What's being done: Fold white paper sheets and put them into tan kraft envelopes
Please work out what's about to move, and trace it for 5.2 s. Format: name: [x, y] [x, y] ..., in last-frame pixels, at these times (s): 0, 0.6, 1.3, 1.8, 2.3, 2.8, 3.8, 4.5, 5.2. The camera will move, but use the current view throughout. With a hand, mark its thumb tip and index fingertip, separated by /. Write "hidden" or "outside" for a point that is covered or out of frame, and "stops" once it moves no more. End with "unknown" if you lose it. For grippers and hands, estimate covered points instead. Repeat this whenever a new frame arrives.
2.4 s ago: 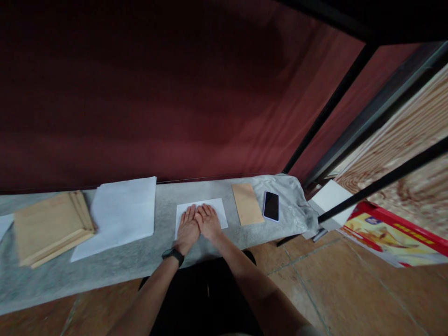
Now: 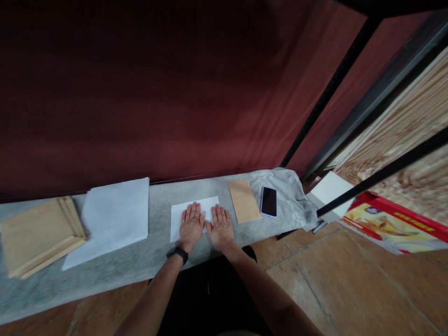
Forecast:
left hand: [203, 216]/[199, 206] [177, 227]/[171, 216] [177, 226]/[171, 215] [201, 240]/[197, 225] [190, 240]/[181, 228] [199, 216]/[194, 207] [195, 214]/[190, 205] [186, 223]/[178, 213] [195, 239]/[198, 224]
right hand: [207, 223]/[214, 209] [207, 223]/[214, 209] [206, 234]/[212, 219] [208, 234]/[215, 218] [206, 228]/[212, 215] [201, 215]/[201, 206] [206, 209]/[214, 198] [204, 226]/[211, 212] [200, 235]/[202, 222]

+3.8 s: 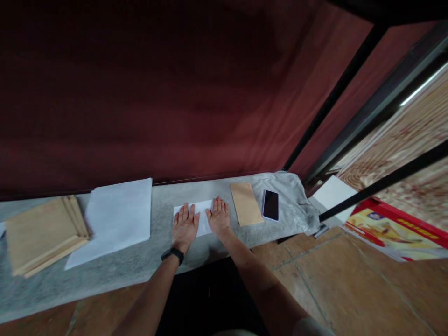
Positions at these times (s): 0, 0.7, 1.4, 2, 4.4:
left hand: [197, 216]/[192, 206] [187, 224]/[180, 214] [197, 240]/[199, 225] [210, 225]/[208, 213] [187, 230]/[183, 219]
right hand: [208, 210]/[216, 200] [206, 228]/[213, 214] [201, 237]/[204, 224] [211, 236]/[216, 221] [207, 239]/[209, 225]

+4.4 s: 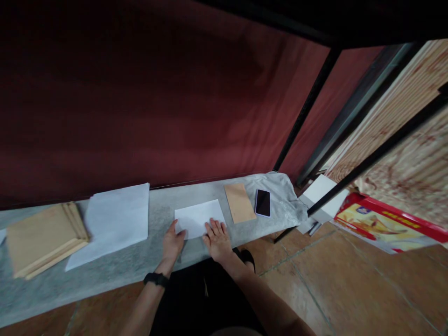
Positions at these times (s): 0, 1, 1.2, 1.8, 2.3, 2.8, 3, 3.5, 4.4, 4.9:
left hand: [184, 229]/[179, 219] [201, 232]/[195, 220] [201, 225]/[197, 214] [197, 218]/[195, 209] [187, 219]/[183, 209] [200, 235]/[200, 222] [198, 238]/[198, 224] [203, 219]/[201, 210] [197, 215]/[193, 205] [196, 229]/[195, 218]
right hand: [203, 236]/[204, 223] [211, 235]/[216, 220] [212, 235]/[216, 221] [201, 214]/[204, 204] [205, 211]/[213, 201] [203, 218]/[205, 208] [205, 231]/[208, 219] [209, 235]/[213, 221] [210, 236]/[214, 220] [204, 225]/[205, 215]

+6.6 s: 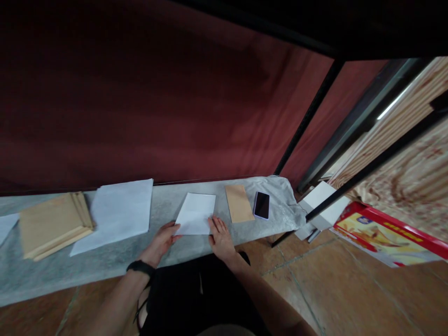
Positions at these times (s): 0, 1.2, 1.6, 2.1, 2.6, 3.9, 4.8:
folded white paper sheet: [195, 214] [196, 219] [197, 219] [197, 221] [197, 220] [200, 201] [194, 217]
left hand: [181, 226]/[178, 224] [191, 224]/[192, 216] [185, 245]/[188, 232] [180, 246]/[187, 240] [182, 238]/[186, 236] [176, 205]/[173, 203] [180, 226]/[178, 220]
right hand: [212, 238]/[209, 220] [211, 241]/[206, 229] [211, 241]/[204, 232] [218, 242]/[208, 235] [217, 235]/[208, 230] [219, 213]/[221, 217] [201, 234]/[200, 225]

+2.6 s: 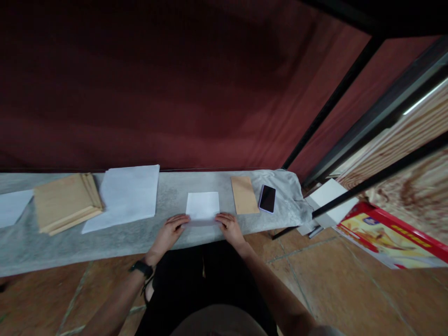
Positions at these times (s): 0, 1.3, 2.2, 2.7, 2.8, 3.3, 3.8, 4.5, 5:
folded white paper sheet: [202, 209] [206, 190] [200, 206] stops
left hand: [187, 225]/[191, 223] [182, 193]/[179, 190] [185, 214]/[183, 208] [183, 213]/[178, 202] [189, 212]/[184, 199] [200, 217]/[199, 205] [202, 217]/[200, 205] [200, 208]/[198, 198] [200, 208]/[195, 197]
right hand: [221, 224]/[213, 219] [226, 203]/[227, 208] [206, 223]/[205, 214] [207, 218]/[212, 206] [207, 218]/[212, 207] [206, 211]/[208, 203] [210, 201]/[215, 192] [206, 197]/[208, 189] [221, 200]/[224, 195]

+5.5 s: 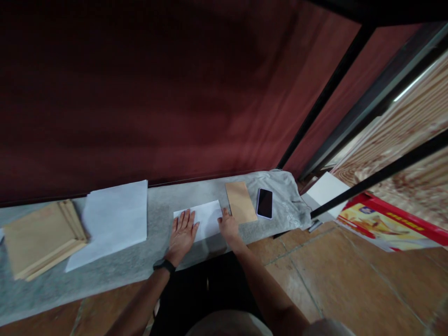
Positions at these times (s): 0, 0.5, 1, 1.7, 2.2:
left hand: [197, 226]/[194, 213] [197, 227]/[198, 215] [200, 221]/[198, 210] [189, 225]/[181, 214] [204, 242]/[202, 227]
right hand: [222, 219]/[223, 212] [198, 219]/[199, 210] [207, 217]/[210, 206] [199, 231]/[201, 218] [208, 238]/[213, 223]

